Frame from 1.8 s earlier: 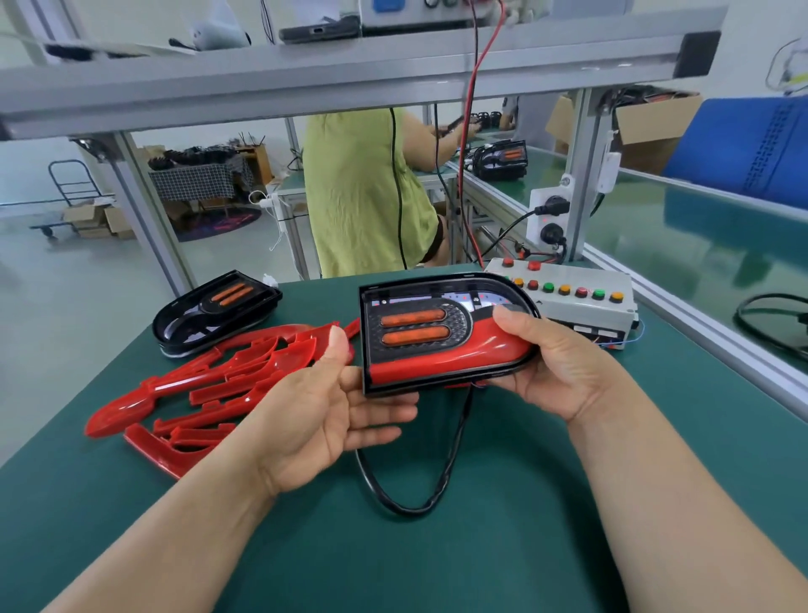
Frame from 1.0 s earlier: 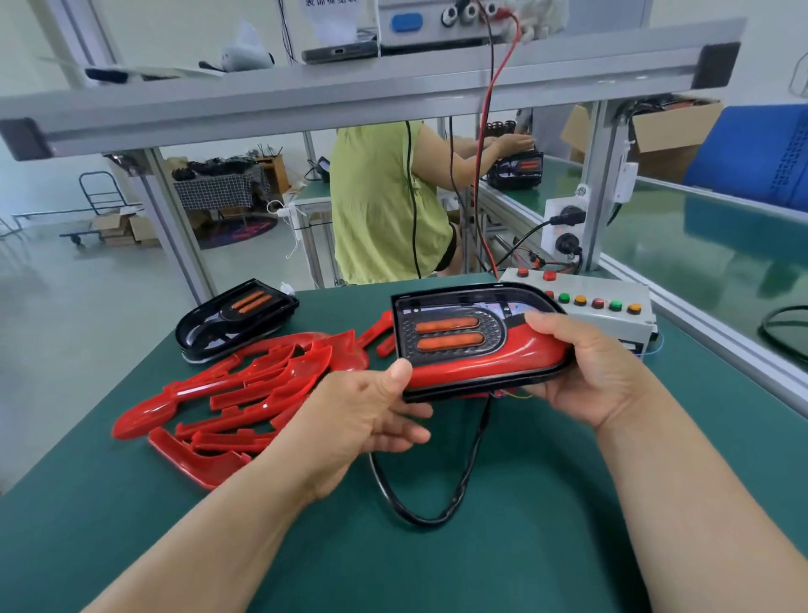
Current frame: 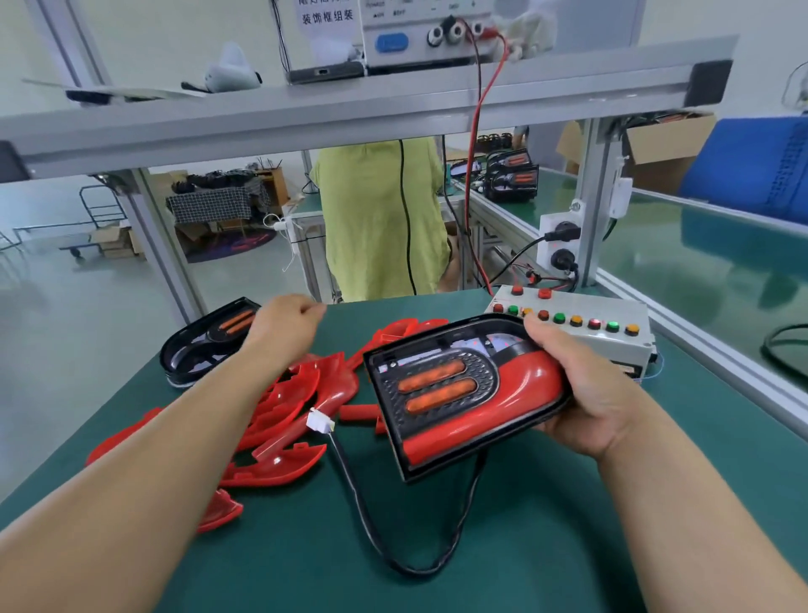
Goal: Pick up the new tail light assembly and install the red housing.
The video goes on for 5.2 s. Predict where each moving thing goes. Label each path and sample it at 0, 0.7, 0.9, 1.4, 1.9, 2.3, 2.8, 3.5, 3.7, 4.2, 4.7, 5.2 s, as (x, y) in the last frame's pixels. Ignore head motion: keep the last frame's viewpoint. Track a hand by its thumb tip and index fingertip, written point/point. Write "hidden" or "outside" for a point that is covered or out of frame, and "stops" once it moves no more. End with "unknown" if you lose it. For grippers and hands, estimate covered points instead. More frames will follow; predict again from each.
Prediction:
black tail light assembly with cable: (462, 389) (438, 412) (435, 414) (431, 416) (419, 427) (416, 430) (417, 430) (420, 433) (416, 434) (421, 434) stops
curved red housing piece: (244, 385) (244, 385) (254, 370) (270, 350) (390, 361) (405, 380) (407, 384) (413, 386) (407, 388) (412, 388) (418, 386) (424, 391)
left hand: (317, 303)/(320, 315) (233, 338)/(236, 340) (254, 350)/(264, 344) (278, 347)/(290, 332) (381, 358)/(400, 321) (391, 376)/(406, 347) (388, 375)/(399, 349) (392, 386)/(409, 354) (391, 387)/(408, 355) (390, 387)/(407, 357) (396, 390)/(412, 353) (398, 397)/(421, 362)
right hand: (524, 319)/(496, 338) (498, 322)/(467, 349) (494, 325)/(461, 354) (492, 323)/(457, 352) (483, 335)/(455, 357) (477, 340)/(449, 362) (476, 336)/(449, 360) (475, 336)/(450, 361) (475, 333)/(441, 361) (467, 340)/(439, 365) (468, 342)/(442, 366) (461, 353)/(440, 367)

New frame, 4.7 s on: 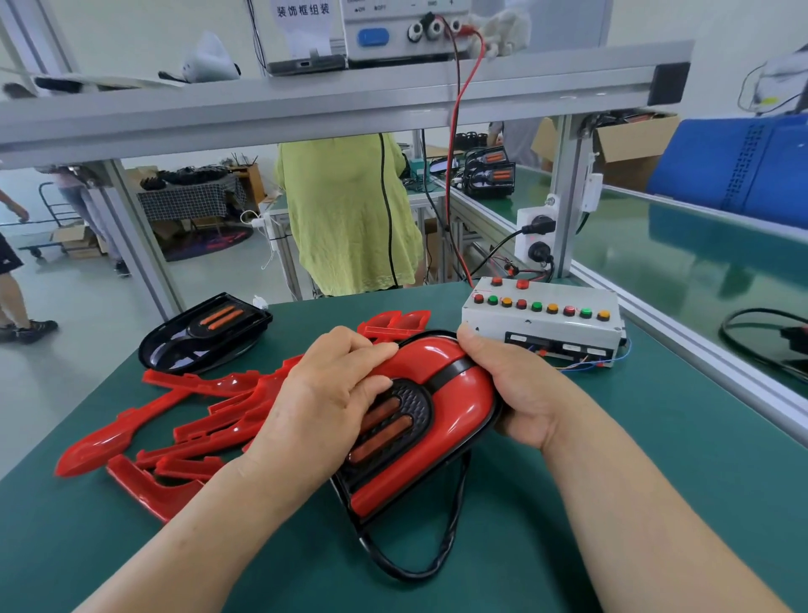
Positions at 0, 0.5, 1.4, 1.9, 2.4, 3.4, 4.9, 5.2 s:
black tail light assembly with cable: (410, 417) (410, 421) (408, 427) (406, 423) (407, 424) (409, 421) (424, 395) (427, 394)
left hand: (383, 376)/(398, 339) (385, 382)/(407, 347) (385, 381)/(405, 350) (382, 377)/(405, 348) (383, 380)/(405, 347) (386, 376)/(405, 342) (348, 341)/(390, 361) (358, 359)/(392, 360)
right hand: (451, 328)/(427, 352) (445, 340)/(424, 354) (440, 339)/(418, 361) (446, 340)/(418, 357) (438, 330)/(412, 360) (448, 323)/(422, 354) (458, 337)/(441, 343) (459, 340)/(444, 340)

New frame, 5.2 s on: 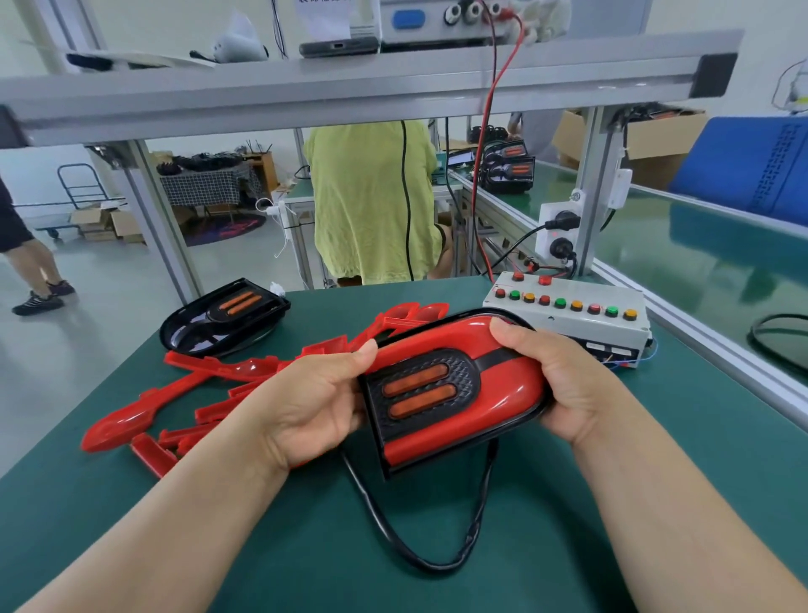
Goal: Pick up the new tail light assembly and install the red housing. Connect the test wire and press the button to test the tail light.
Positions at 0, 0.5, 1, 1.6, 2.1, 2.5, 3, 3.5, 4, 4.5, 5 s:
black tail light assembly with cable: (451, 387) (447, 388) (464, 365) (485, 352) (453, 406) (469, 331) (421, 446) (478, 478) (484, 475) stops
curved red housing piece: (433, 340) (429, 343) (449, 321) (469, 302) (431, 342) (462, 272) (392, 398) (466, 421) (476, 420) stops
test wire with white connector: hidden hidden hidden hidden hidden hidden hidden (491, 350) (491, 350) (493, 324) (504, 323)
left hand: (383, 348)/(416, 351) (376, 352)/(402, 359) (344, 310)/(365, 346) (376, 446)/(381, 433) (275, 366)/(267, 363) (235, 370)/(236, 369) (261, 339)/(270, 329) (340, 312)/(344, 311) (479, 293)/(493, 302) (524, 280)/(524, 308) (508, 339)/(503, 337)
right hand: (487, 334)/(468, 333) (484, 336)/(469, 331) (513, 302)/(492, 319) (550, 295)/(513, 302) (519, 306)/(478, 316) (527, 296)/(479, 298) (469, 352)/(437, 348) (486, 402)/(511, 403) (488, 319)/(490, 299) (503, 321)/(498, 331) (492, 328)/(489, 334)

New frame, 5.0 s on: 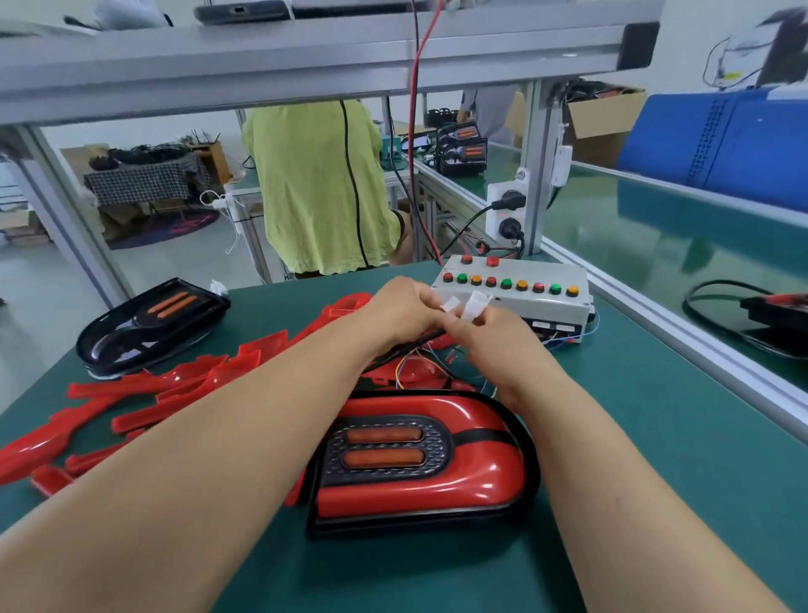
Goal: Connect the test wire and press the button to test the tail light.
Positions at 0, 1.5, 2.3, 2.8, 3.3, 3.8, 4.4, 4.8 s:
test wire with white connector: (451, 307) (438, 312) (433, 321) (435, 335) (429, 332) (438, 335) (445, 354) (441, 354)
left hand: (454, 323)/(450, 322) (411, 315)/(418, 310) (413, 332)/(412, 317) (415, 344)/(419, 323) (426, 347)/(423, 327) (436, 337)/(436, 326) (423, 295)/(457, 260) (429, 294)/(461, 258)
right hand: (435, 314)/(433, 320) (435, 321)/(432, 309) (425, 327)/(431, 322) (435, 329)/(435, 346) (428, 326)/(427, 343) (436, 332)/(445, 348) (446, 350)/(455, 367) (445, 349)/(451, 365)

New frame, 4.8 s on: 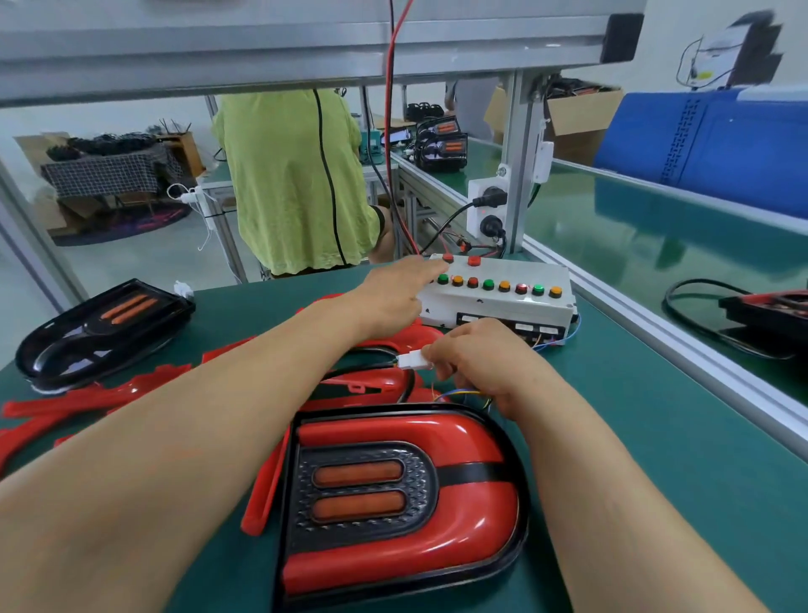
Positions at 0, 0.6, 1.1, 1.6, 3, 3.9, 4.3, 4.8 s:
test wire with white connector: (422, 360) (420, 362) (422, 362) (421, 363) (417, 361) (407, 350) (404, 346) (449, 318)
left hand: (408, 296)/(442, 258) (418, 290)/(466, 253) (475, 288)/(540, 262) (472, 292)/(536, 267) (426, 296)/(473, 256) (397, 378)/(400, 358) (391, 364)/(393, 356) (351, 365)/(348, 360)
right hand: (425, 355)/(432, 372) (426, 361)/(433, 380) (441, 358)/(429, 366) (439, 361)/(423, 368) (439, 357)/(418, 368) (407, 344)/(407, 354) (394, 356)/(394, 341) (440, 319)/(442, 312)

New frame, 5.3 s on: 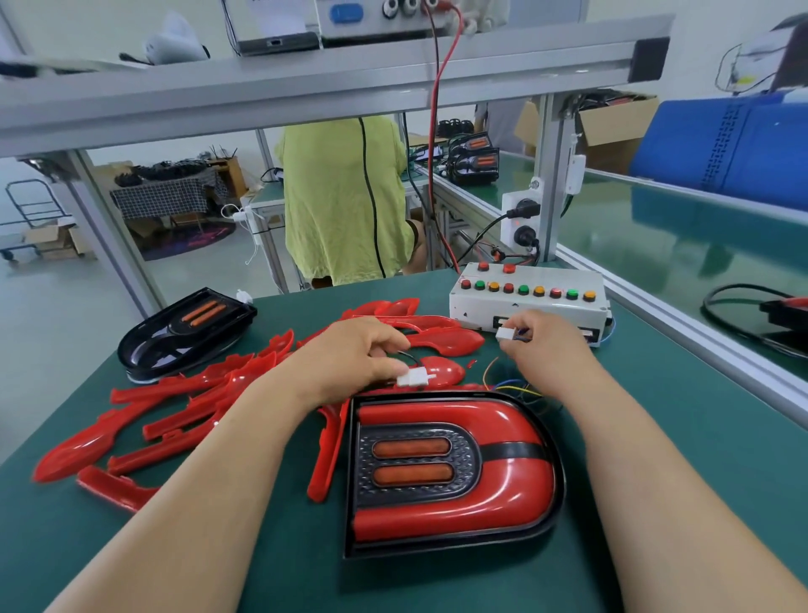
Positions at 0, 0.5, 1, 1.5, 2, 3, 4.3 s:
black tail light assembly with cable: (451, 470) (454, 472) (434, 301) (480, 285) (528, 268) (410, 295) (453, 278)
curved red housing piece: (442, 413) (446, 414) (405, 274) (447, 258) (514, 223) (373, 274) (409, 255)
left hand: (406, 365)/(410, 355) (424, 388)/(415, 424) (371, 285)/(404, 319) (374, 273)/(410, 306) (359, 340)/(368, 343) (357, 267)/(382, 274) (386, 245)/(428, 267)
right hand: (501, 338)/(499, 329) (497, 327)/(493, 320) (502, 292)/(499, 295) (518, 262)/(489, 263) (560, 266)/(547, 254) (493, 274)/(447, 321) (507, 241)/(454, 258)

